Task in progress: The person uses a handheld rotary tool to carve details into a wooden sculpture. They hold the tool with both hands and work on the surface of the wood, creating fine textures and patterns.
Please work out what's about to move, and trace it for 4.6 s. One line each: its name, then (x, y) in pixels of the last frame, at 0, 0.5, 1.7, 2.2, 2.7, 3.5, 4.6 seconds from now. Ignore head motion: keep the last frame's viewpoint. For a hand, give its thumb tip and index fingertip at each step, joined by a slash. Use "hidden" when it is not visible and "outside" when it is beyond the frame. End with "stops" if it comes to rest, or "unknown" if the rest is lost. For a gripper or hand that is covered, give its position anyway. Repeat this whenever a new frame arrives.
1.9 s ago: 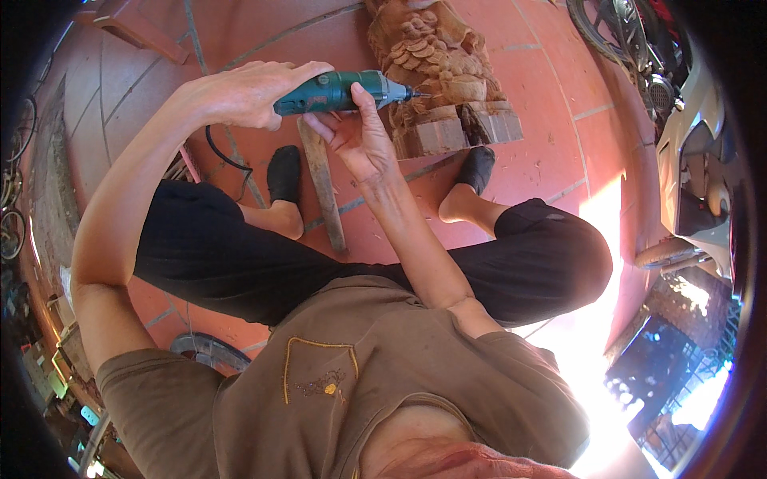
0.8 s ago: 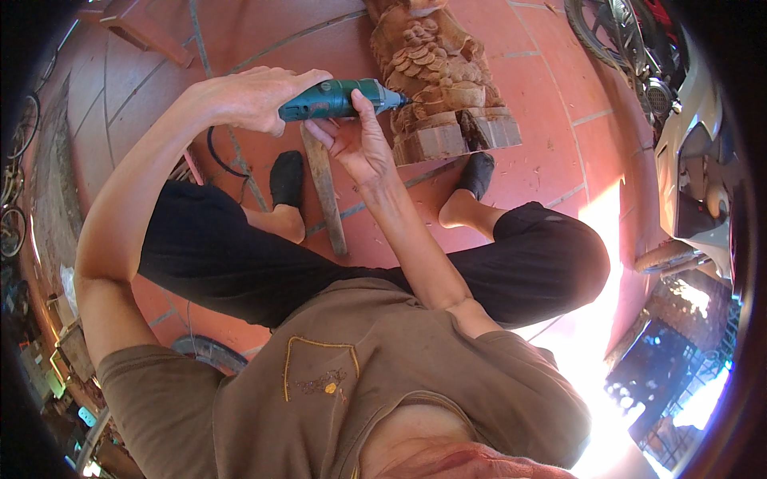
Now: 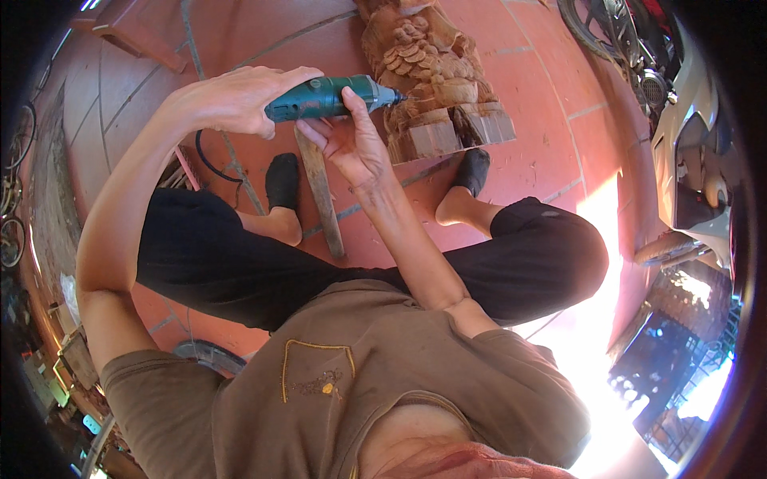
green handheld rotary tool: (330, 97) (340, 92) (347, 101) (347, 101) (348, 101) (347, 99) (335, 107)
left hand: (264, 133)/(319, 79) (277, 131)/(328, 75) (286, 146)/(330, 86) (287, 145)/(331, 85) (287, 143)/(332, 87) (285, 143)/(327, 83) (276, 145)/(321, 94)
right hand: (346, 90)/(329, 91) (357, 85)/(339, 85) (362, 90)/(342, 92) (364, 89)/(344, 91) (364, 91)/(343, 91) (362, 87)/(340, 88) (353, 95)/(332, 97)

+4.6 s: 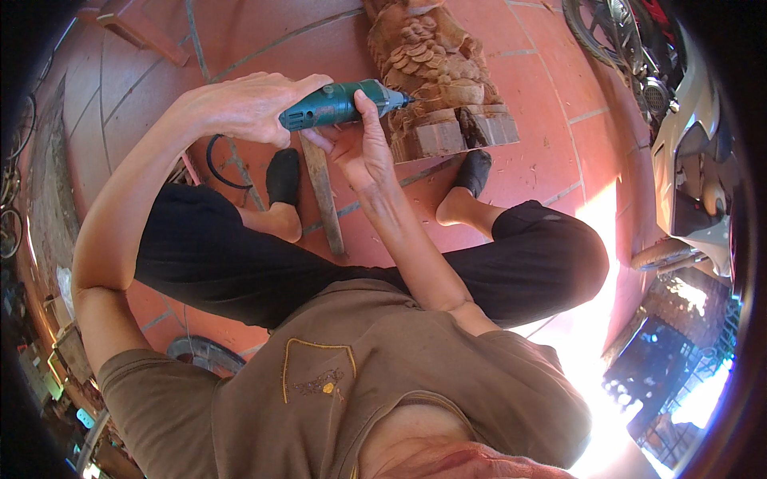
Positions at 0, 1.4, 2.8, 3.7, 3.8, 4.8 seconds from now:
green handheld rotary tool: (342, 103) (341, 107) (358, 99) (337, 113) (337, 113) (371, 85)
left hand: (281, 139)/(328, 89) (271, 135)/(325, 84) (285, 122)/(345, 72) (272, 136)/(323, 89) (272, 136)/(322, 90) (295, 105)/(369, 54)
right hand: (360, 92)/(339, 93) (363, 97)/(332, 95) (366, 106)/(344, 94) (343, 118)/(329, 105) (342, 119)/(328, 105) (383, 86)/(357, 75)

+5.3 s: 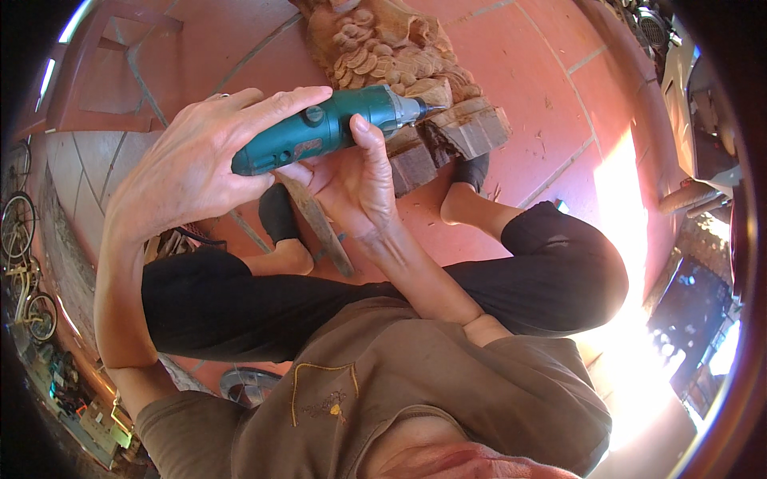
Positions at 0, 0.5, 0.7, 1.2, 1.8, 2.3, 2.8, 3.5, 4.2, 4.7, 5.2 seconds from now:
green handheld rotary tool: (328, 125) (327, 126) (323, 129) (306, 139) (293, 146) (292, 152) (283, 170) (304, 186) (328, 190) (321, 206) (319, 201)
left hand: (255, 167)/(324, 90) (252, 165)/(319, 93) (249, 169)/(315, 96) (251, 179)/(297, 107) (228, 195)/(278, 119) (228, 201)/(275, 127) (230, 241)/(260, 149) (232, 271)/(245, 175) (237, 281)/(243, 217) (281, 307)/(284, 180) (297, 268)/(313, 170)
right hand: (355, 113)/(315, 100) (353, 117)/(317, 102) (348, 122)/(312, 107) (325, 138)/(294, 117) (306, 146)/(281, 127) (306, 152)/(280, 131) (288, 168)/(274, 153) (325, 170)/(309, 140) (366, 175)/(327, 152) (346, 187)/(319, 159) (301, 223)/(293, 184)

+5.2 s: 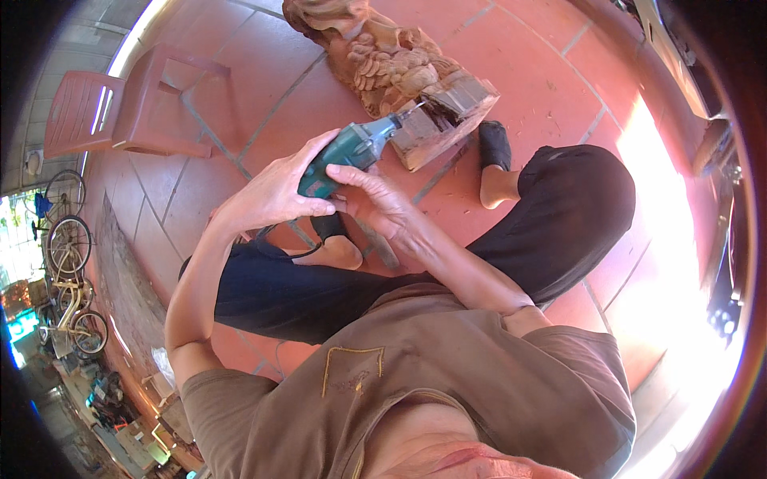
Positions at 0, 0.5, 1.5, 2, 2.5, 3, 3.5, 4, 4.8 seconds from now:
green handheld rotary tool: (345, 154) (332, 160) (336, 150) (334, 149) (319, 131) (318, 142) stops
left hand: (331, 209)/(339, 132) (310, 209)/(322, 138) (308, 188)/(329, 129) (312, 197)/(323, 128) (310, 174)/(310, 107) (315, 177)/(312, 118) (313, 179)/(308, 119) (312, 182)/(312, 121) (316, 178)/(312, 108)
right hand: (331, 167)/(327, 150) (323, 172)/(313, 163) (329, 156)/(316, 152) (323, 166)/(311, 158) (406, 242)/(395, 197) (593, 212)/(598, 209) (583, 217)/(591, 206) (585, 219)/(589, 205) (618, 153)/(624, 129)

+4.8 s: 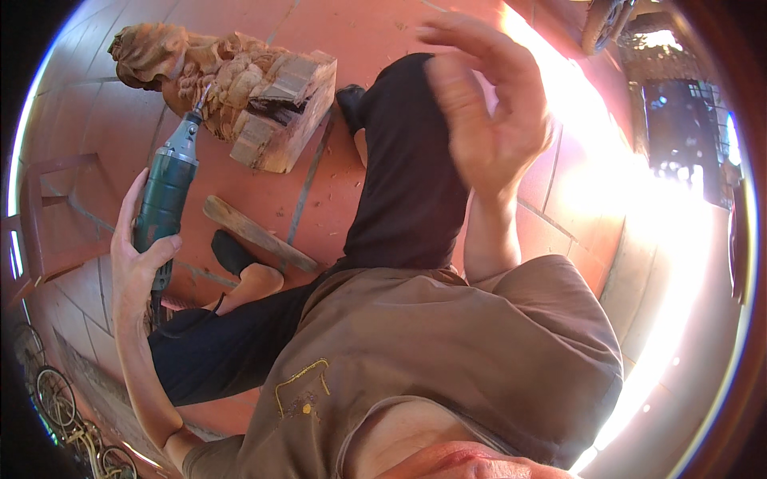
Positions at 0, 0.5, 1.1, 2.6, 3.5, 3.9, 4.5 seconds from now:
green handheld rotary tool: (165, 199) (156, 199) (181, 199) (190, 208) (193, 189) stops
left hand: (175, 239)/(150, 171) (166, 243)/(136, 174) (183, 249)/(163, 177) (195, 259)/(171, 186) (195, 241)/(181, 167) (195, 242)/(180, 169) (192, 244)/(177, 173)
right hand: (456, 54)/(455, 24) (183, 188)/(184, 192) (174, 199)/(170, 198) (188, 201)/(185, 201) (194, 183)/(187, 185) stops

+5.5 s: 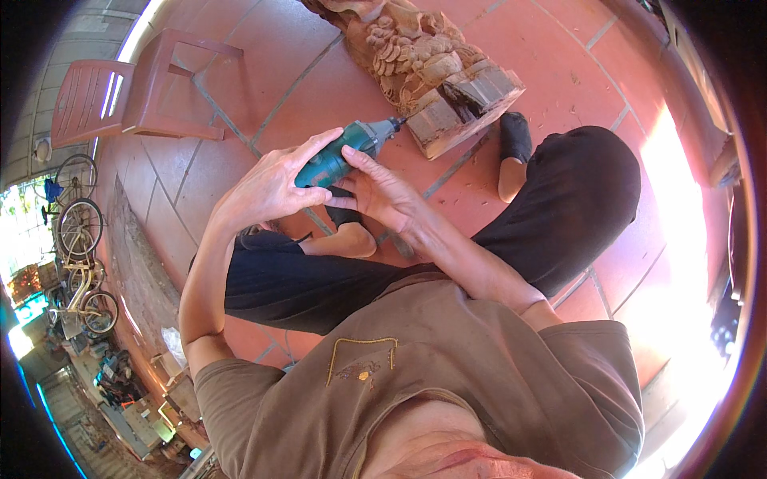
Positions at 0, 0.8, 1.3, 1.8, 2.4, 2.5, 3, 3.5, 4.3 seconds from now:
green handheld rotary tool: (342, 153) (353, 141) (365, 120) (371, 117) (372, 118) (370, 119) (375, 115) (368, 123) (347, 119)
left hand: (324, 200)/(341, 130) (325, 191)/(348, 116) (345, 170)/(357, 100) (348, 163)/(365, 93) (349, 162)/(368, 93) (348, 165)/(365, 99) (349, 162)/(367, 95) (345, 170)/(363, 102) (328, 169)/(341, 97)
right hand: (346, 150)/(331, 147) (354, 139)/(342, 131) (370, 117)/(355, 110) (375, 113)/(362, 106) (377, 111)/(363, 106) (378, 111)/(360, 108) (382, 110)/(362, 108) (373, 116)/(353, 118) (359, 113)/(335, 118)

